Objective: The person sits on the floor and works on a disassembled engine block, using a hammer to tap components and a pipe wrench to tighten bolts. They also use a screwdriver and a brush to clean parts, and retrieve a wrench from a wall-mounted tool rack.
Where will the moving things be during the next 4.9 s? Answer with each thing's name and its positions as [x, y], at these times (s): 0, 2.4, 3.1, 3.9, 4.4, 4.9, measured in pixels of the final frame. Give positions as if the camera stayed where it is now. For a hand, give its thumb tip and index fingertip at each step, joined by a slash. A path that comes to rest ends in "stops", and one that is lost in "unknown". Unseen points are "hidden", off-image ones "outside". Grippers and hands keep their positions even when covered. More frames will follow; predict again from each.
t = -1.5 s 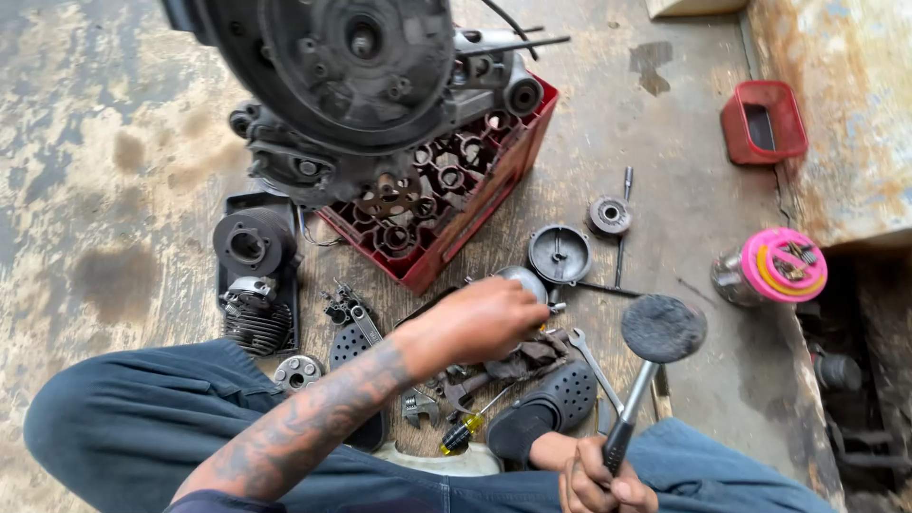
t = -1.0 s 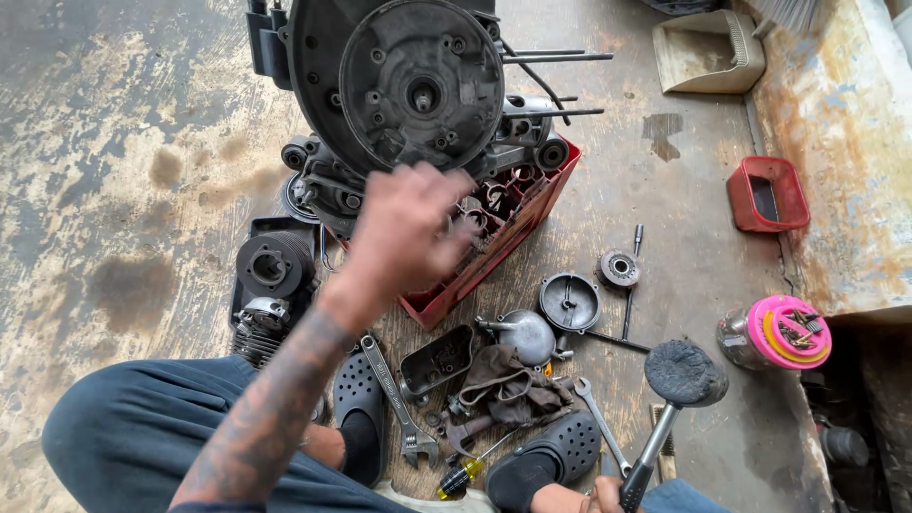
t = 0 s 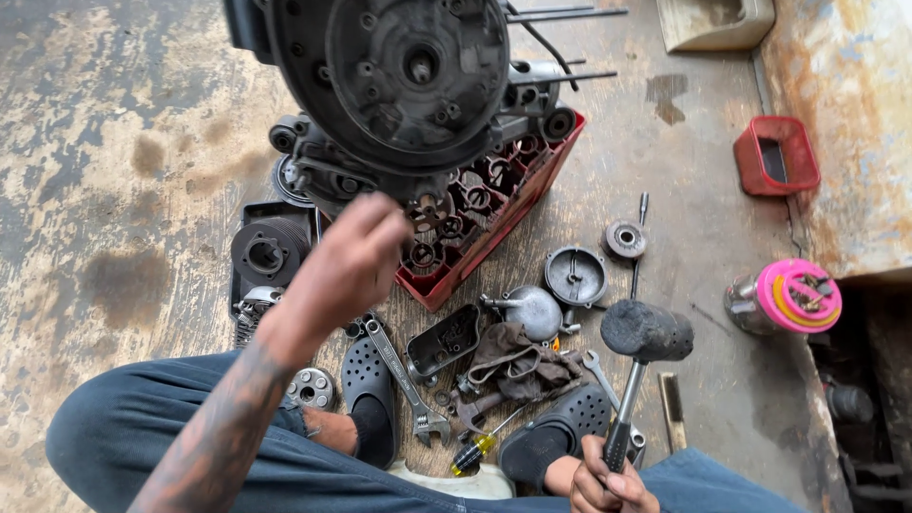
black rubber mallet: [636, 368] [477, 435] [463, 382] [477, 340] [494, 326] [481, 272]
grey engine block: [413, 88] [384, 119] [433, 108] [445, 98] stops
left hand: [392, 234]/[400, 241] [262, 79]/[275, 64] [366, 76]/[331, 39] [379, 81]/[299, 12] [377, 75]/[235, 23] [373, 77]/[313, 24]
right hand: [616, 478]/[608, 474] [516, 471]/[508, 432] [481, 369]/[496, 349] [515, 308]/[530, 315] [502, 320]/[528, 313] [502, 279]/[523, 281]

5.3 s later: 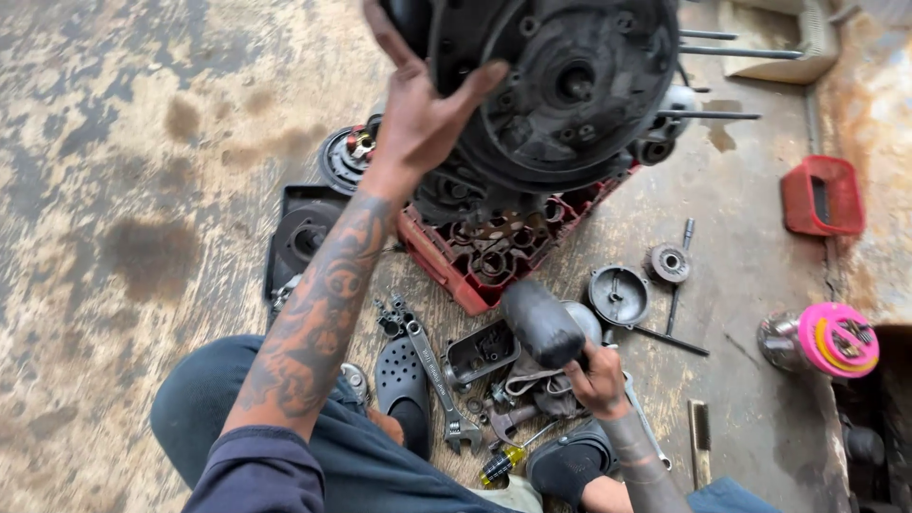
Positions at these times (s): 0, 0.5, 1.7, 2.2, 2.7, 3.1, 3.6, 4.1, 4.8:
black rubber mallet: [560, 342] [611, 255] [631, 258] [625, 257] [648, 311] [617, 228] [619, 225] [719, 175] [580, 143]
left hand: [502, 67]/outside [498, 75]/[376, 8] [499, 79]/[382, 1] [496, 72]/outside [480, 113]/[358, 16] [462, 249]/[400, 160] [469, 234]/[413, 174] stops
right hand: [565, 357]/[558, 343] [606, 279]/[611, 262] [639, 302]/[633, 296] [609, 293]/[603, 302] [615, 341]/[599, 347] [623, 285]/[634, 270] [592, 252]/[617, 241] [653, 214]/[652, 213] [599, 199]/[623, 199]

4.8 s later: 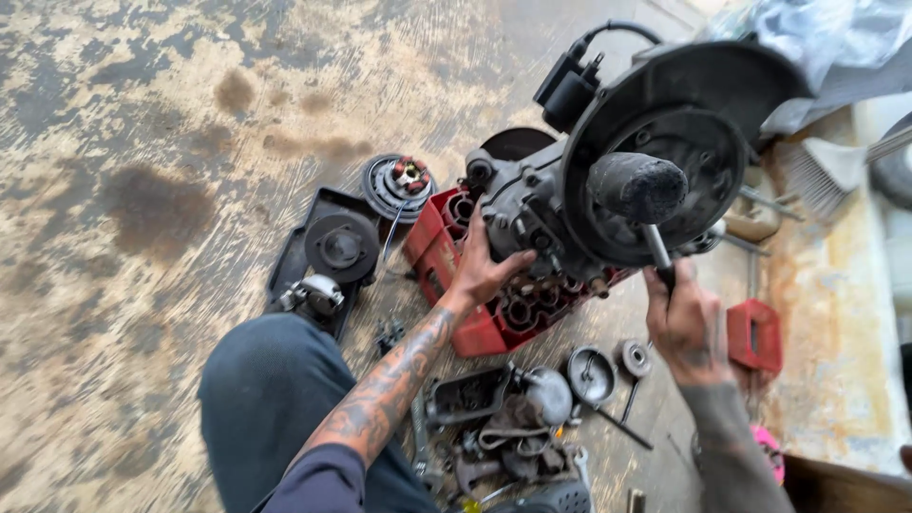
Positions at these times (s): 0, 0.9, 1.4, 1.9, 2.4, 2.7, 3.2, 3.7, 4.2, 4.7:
black rubber mallet: [648, 221] [845, 318] [862, 343] [895, 250] [870, 292] [879, 407] [654, 260] [619, 270] [768, 271] [696, 272]
left hand: [536, 259]/[485, 197] [529, 260]/[480, 192] [527, 257]/[479, 193] [524, 250]/[483, 191] [522, 250]/[486, 193] [528, 257]/[497, 194] [527, 266]/[488, 196] [518, 265]/[487, 200] stops
right hand: [653, 269]/[668, 275] [870, 318]/[837, 317] outside/[883, 340] [828, 283]/[792, 291] [815, 308]/[787, 313] [855, 395]/[823, 382] [642, 307]/[656, 320] [625, 317]/[633, 312] [729, 320]/[724, 326] [664, 335]/[657, 339]

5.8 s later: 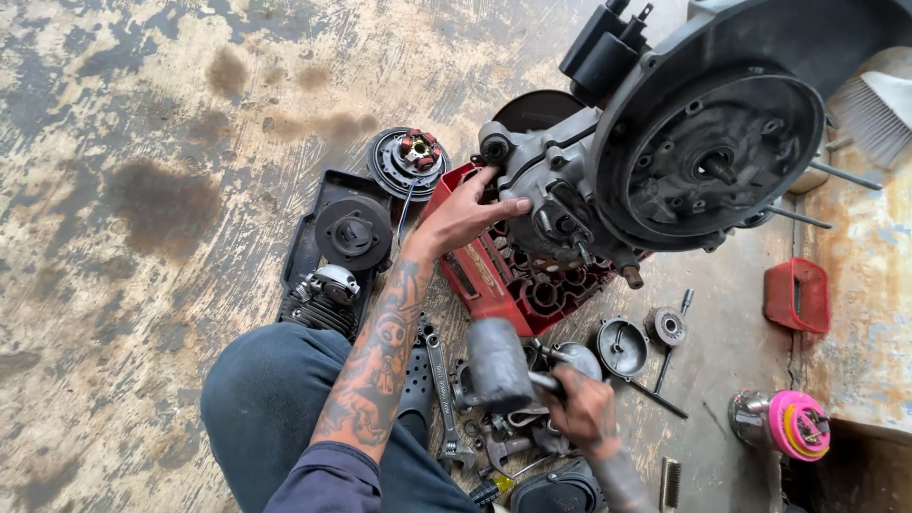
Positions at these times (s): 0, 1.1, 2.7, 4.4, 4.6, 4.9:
black rubber mallet: [527, 376] [569, 410] [553, 403] [681, 430] [678, 440] [678, 440]
left hand: [522, 208]/[492, 168] [550, 229]/[512, 152] [489, 227]/[487, 186] unknown
right hand: [543, 383]/[552, 373] [567, 437]/[578, 427] [544, 437]/[552, 428] [647, 469]/[660, 478] [598, 477]/[597, 485] [587, 464]/[595, 471]

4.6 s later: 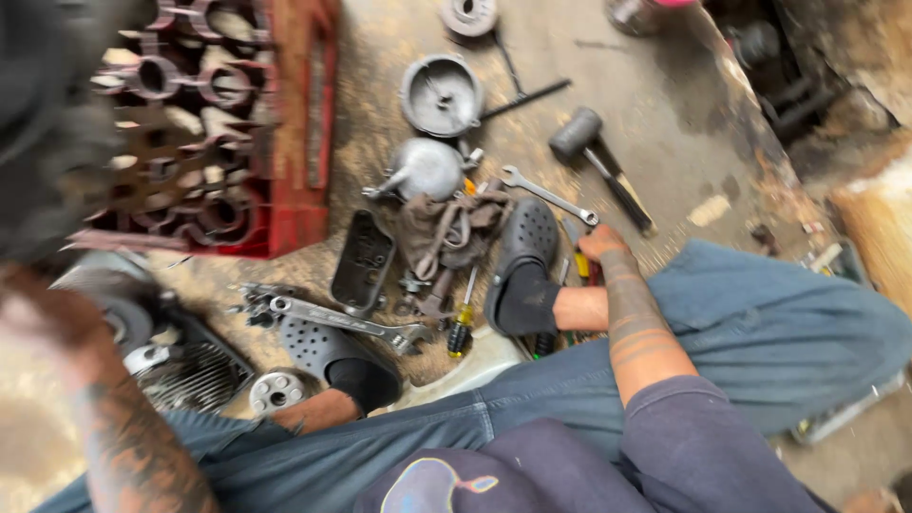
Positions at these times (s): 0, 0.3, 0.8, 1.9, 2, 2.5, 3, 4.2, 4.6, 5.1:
red toothbrush: hidden hidden [562, 236] [275, 319] [254, 301] outside outside [96, 14] outside [91, 62]
left hand: [9, 272]/[21, 255] [37, 247]/outside [134, 321]/[3, 312] [184, 363]/[174, 342] [149, 352]/[125, 326] [92, 237]/outside [77, 235]/outside [80, 231]/outside [85, 228]/outside [82, 222]/outside
right hand: [583, 241]/[593, 239] [567, 239]/[584, 228] [528, 163]/[545, 157] [364, 319]/[344, 298] [375, 294]/[338, 269] [80, 124]/outside [383, 8]/[369, 17] outside outside outside

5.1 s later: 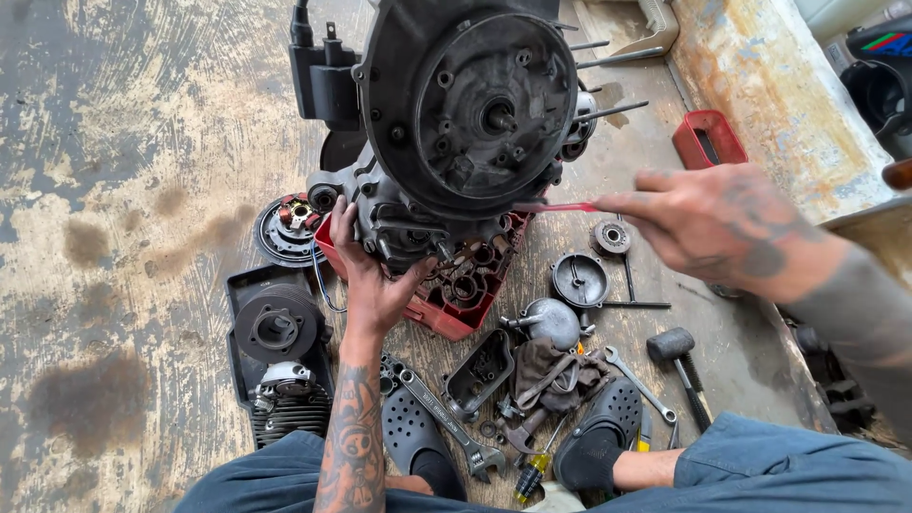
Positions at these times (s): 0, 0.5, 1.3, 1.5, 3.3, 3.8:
red toothbrush: [563, 208] [658, 154] [650, 396] [658, 419] hidden hidden
left hand: [434, 261]/[356, 202] [433, 261]/[352, 203] [423, 261]/[337, 208] [415, 262]/[342, 214] unknown
right hand: [637, 207]/[604, 193] [741, 148]/[705, 141] [672, 400]/[671, 384] [664, 399]/[664, 392] unknown

